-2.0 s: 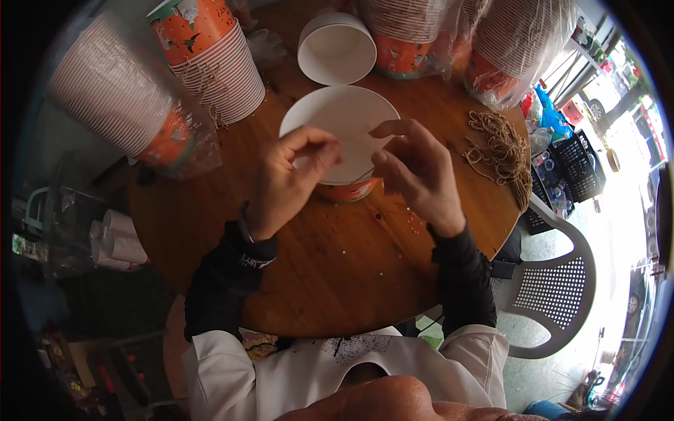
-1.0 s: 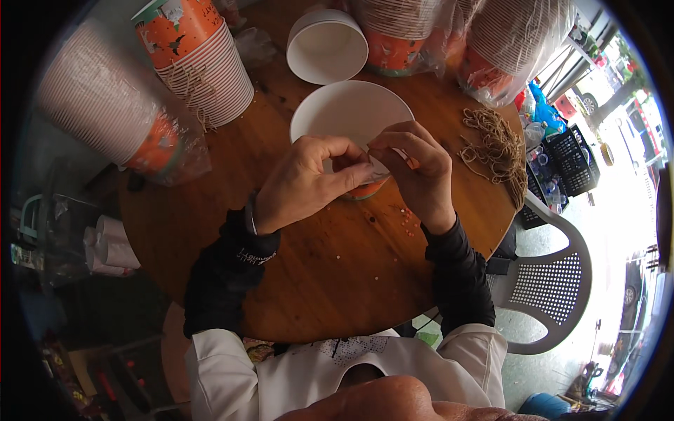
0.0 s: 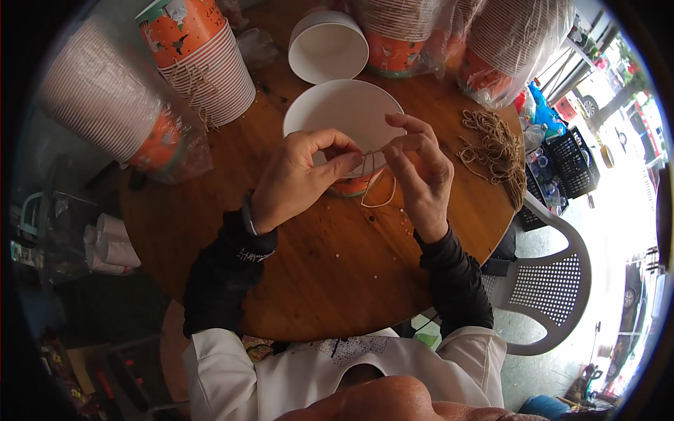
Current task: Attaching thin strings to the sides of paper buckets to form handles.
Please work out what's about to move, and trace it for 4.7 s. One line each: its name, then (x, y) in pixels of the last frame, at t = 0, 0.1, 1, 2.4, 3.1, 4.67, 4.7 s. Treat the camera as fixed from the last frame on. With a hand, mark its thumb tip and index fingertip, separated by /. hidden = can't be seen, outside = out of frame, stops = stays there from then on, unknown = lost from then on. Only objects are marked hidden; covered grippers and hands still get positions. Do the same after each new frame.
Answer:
orange paper bucket with white interior: (344, 131) (345, 131) (347, 135) (334, 139) (337, 139) (359, 132) (360, 131)
thin twine string: (372, 174) (377, 169) (381, 167) (357, 184) (371, 177) (370, 161) (371, 160)
right hand: (386, 154)/(385, 149) (397, 148)/(397, 144) (399, 144)/(399, 141) (370, 180)/(371, 175) (381, 166)/(386, 158) stops

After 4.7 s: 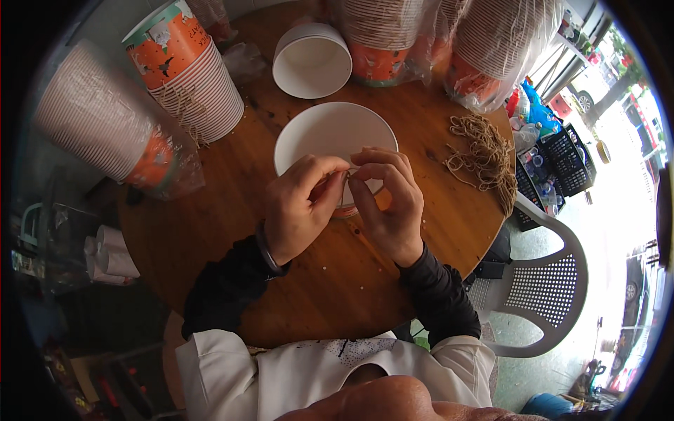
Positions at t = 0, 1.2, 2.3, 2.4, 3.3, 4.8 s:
orange paper bucket with white interior: (337, 151) (327, 150) (323, 153) (323, 154) (328, 154) (284, 122)
thin twine string: (349, 179) (358, 192) (365, 189) (363, 189) (389, 169) (340, 162)
left hand: (341, 173)/(342, 165) (345, 182)/(349, 179) (364, 191)/(361, 176) (362, 191)/(358, 180) (332, 205)/(329, 206) (310, 151)/(319, 172)
right hand: (356, 185)/(361, 177) (368, 177)/(370, 168) (382, 169)/(380, 170) (377, 172)/(376, 169) (465, 123)/(466, 114) (350, 178)/(350, 178)

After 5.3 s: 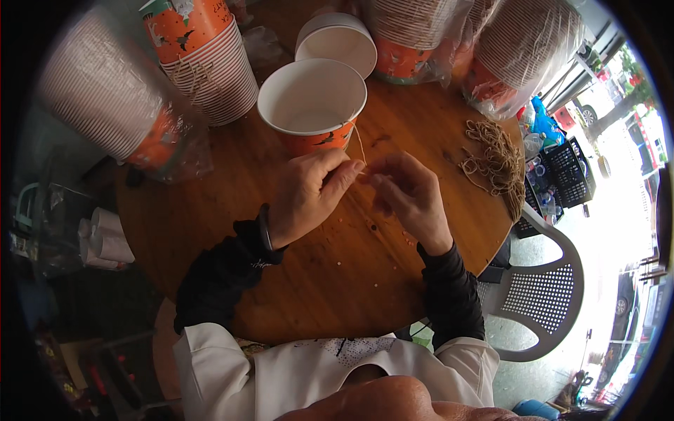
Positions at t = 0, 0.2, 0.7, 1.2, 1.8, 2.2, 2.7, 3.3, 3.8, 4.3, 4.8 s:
orange paper bucket with white interior: (313, 108) (313, 108) (313, 108) (313, 108) (336, 129) (334, 128) (340, 138) (337, 134) (330, 135) (329, 133) (325, 128)
thin twine string: (363, 158) (362, 160) (367, 160) (401, 162) (418, 132) (378, 154) (321, 197) hidden hidden hidden (347, 176)
left hand: (360, 162)/(347, 174) (365, 169)/(353, 175) (356, 173)/(359, 167) (235, 106)/(258, 88) (324, 181)/(342, 128) (327, 157)/(334, 143) (318, 146)/(320, 133) (325, 161)/(340, 138) (330, 166)/(347, 145) (327, 168)/(350, 151) (327, 166)/(331, 157)
right hand: (375, 175)/(374, 172) (370, 181)/(371, 176) (375, 181)/(377, 176) (472, 134)/(466, 134) (454, 141)/(449, 137) (369, 186)/(370, 181) (335, 214)/(334, 211) (333, 225)/(335, 220) (334, 222)/(333, 220) (336, 220)/(331, 216) (360, 184)/(363, 179)

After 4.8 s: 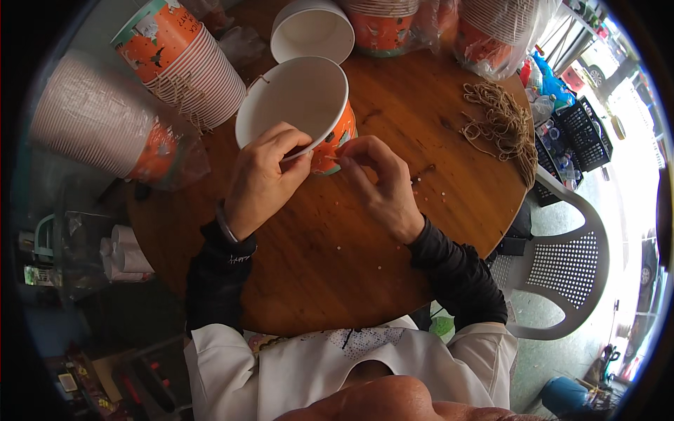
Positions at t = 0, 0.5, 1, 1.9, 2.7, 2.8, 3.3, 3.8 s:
orange paper bucket with white interior: (297, 113) (302, 114) (307, 115) (324, 107) (318, 113) (320, 114) (327, 115) (329, 121)
thin twine string: (330, 158) (335, 149) (350, 133) (383, 99) (334, 100) (332, 105) (343, 98) (338, 121)
left hand: (306, 150)/(307, 141) (319, 156)/(308, 150) (330, 163)/(336, 142) (320, 139)/(320, 123) (328, 146)/(326, 136) (325, 142)/(321, 136) (332, 148)/(331, 147) (332, 149)/(331, 151)
right hand: (344, 164)/(347, 158) (346, 152)/(350, 150) (340, 157)/(345, 152) (342, 152)/(344, 143) (340, 143)/(338, 132) (350, 143)/(347, 130) (352, 139)/(340, 129) (355, 147)/(350, 128)

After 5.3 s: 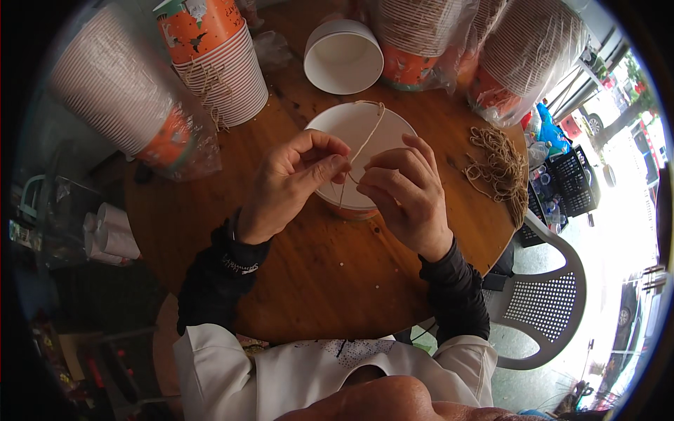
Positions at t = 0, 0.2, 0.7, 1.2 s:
thin twine string: (358, 154) (370, 152) (366, 156) (372, 157)
left hand: (343, 160)/(348, 153) (356, 176)/(358, 161) (350, 171)/(350, 157) (346, 170)/(355, 161)

